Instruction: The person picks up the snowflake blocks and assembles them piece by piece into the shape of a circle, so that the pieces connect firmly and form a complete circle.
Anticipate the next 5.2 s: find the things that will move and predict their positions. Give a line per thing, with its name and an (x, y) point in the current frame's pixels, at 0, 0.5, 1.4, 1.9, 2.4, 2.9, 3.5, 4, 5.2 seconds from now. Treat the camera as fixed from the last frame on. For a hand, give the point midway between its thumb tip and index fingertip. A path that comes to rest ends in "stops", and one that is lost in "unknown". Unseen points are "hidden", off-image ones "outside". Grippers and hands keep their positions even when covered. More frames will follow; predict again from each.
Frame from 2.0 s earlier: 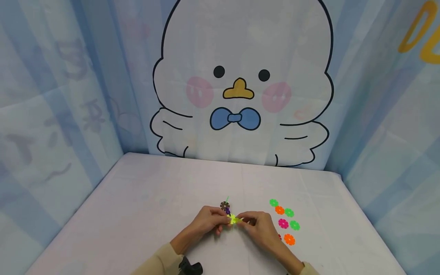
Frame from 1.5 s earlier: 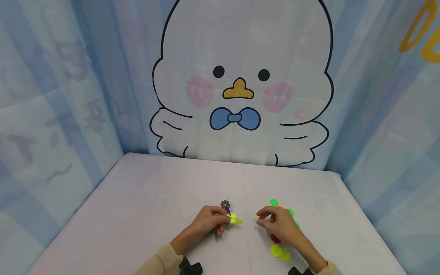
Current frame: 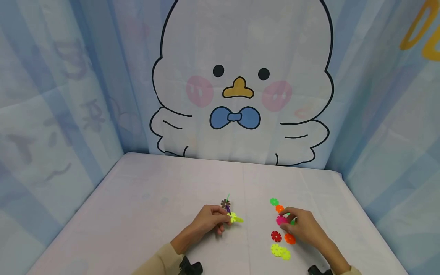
pink snowflake block: (281, 221) (275, 221) (249, 224) (247, 223) (245, 223) (243, 224) (243, 227) (239, 222) (235, 222)
right hand: (280, 221) (275, 220) (250, 220) (249, 220) (248, 220) (246, 221) (245, 223) (243, 220) (276, 206)

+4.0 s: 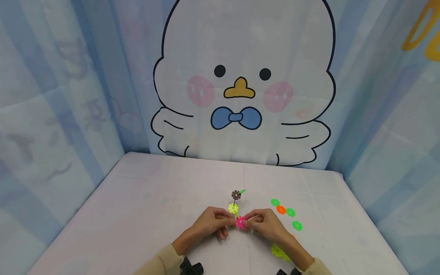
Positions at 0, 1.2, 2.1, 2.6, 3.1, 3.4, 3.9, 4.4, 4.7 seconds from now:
orange snowflake block: (281, 209) hidden (280, 208) (280, 208) (264, 217) (254, 221) (245, 226) stops
right hand: (244, 220) (277, 206) (280, 208) (279, 208) (264, 215) (253, 219) (246, 223) stops

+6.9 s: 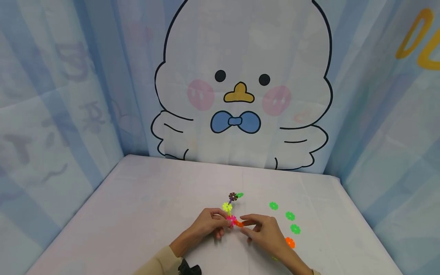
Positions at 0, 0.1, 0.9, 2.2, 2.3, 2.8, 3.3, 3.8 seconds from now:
green snowflake block: (296, 229) (296, 229) (295, 228) (295, 226) (293, 226) (278, 227) (260, 228) (249, 229)
right hand: (242, 223) (250, 223) (293, 227) (294, 225) (293, 225) (278, 224) (259, 225) (249, 225)

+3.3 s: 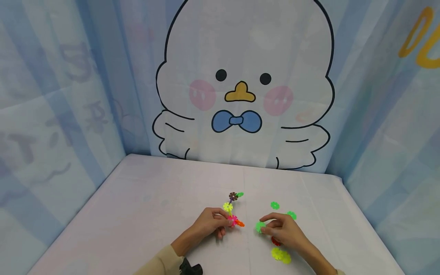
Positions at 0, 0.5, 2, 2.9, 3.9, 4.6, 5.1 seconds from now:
pink snowflake block: (233, 220) (233, 220) (231, 220) (232, 217) (229, 210) stops
orange snowflake block: (240, 223) (240, 223) (237, 225) (237, 223) (232, 218) stops
green snowflake block: (261, 228) (249, 228) (245, 229) (242, 227) (237, 224) stops
right hand: (260, 225) (250, 225) (245, 226) (244, 224) (240, 222) (274, 203) (275, 204)

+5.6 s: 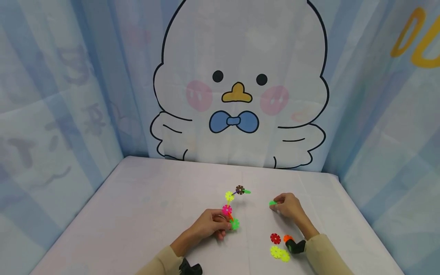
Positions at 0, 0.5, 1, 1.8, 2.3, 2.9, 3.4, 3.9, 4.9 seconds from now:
green snowflake block: (273, 203) (275, 204) (263, 214) (245, 225) stops
right hand: (274, 203) (275, 204) (263, 212) (245, 223) (243, 223) (242, 223) (240, 223) (242, 221) (288, 211)

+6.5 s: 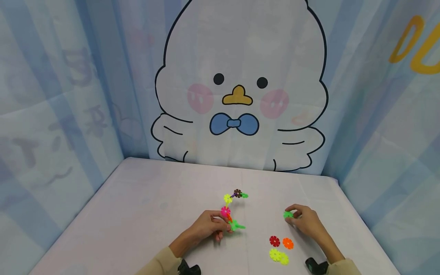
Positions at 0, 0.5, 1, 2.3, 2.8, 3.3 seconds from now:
green snowflake block: (288, 215) (285, 217) (269, 222) (249, 229) stops
right hand: (287, 214) (284, 214) (267, 219) (250, 225) stops

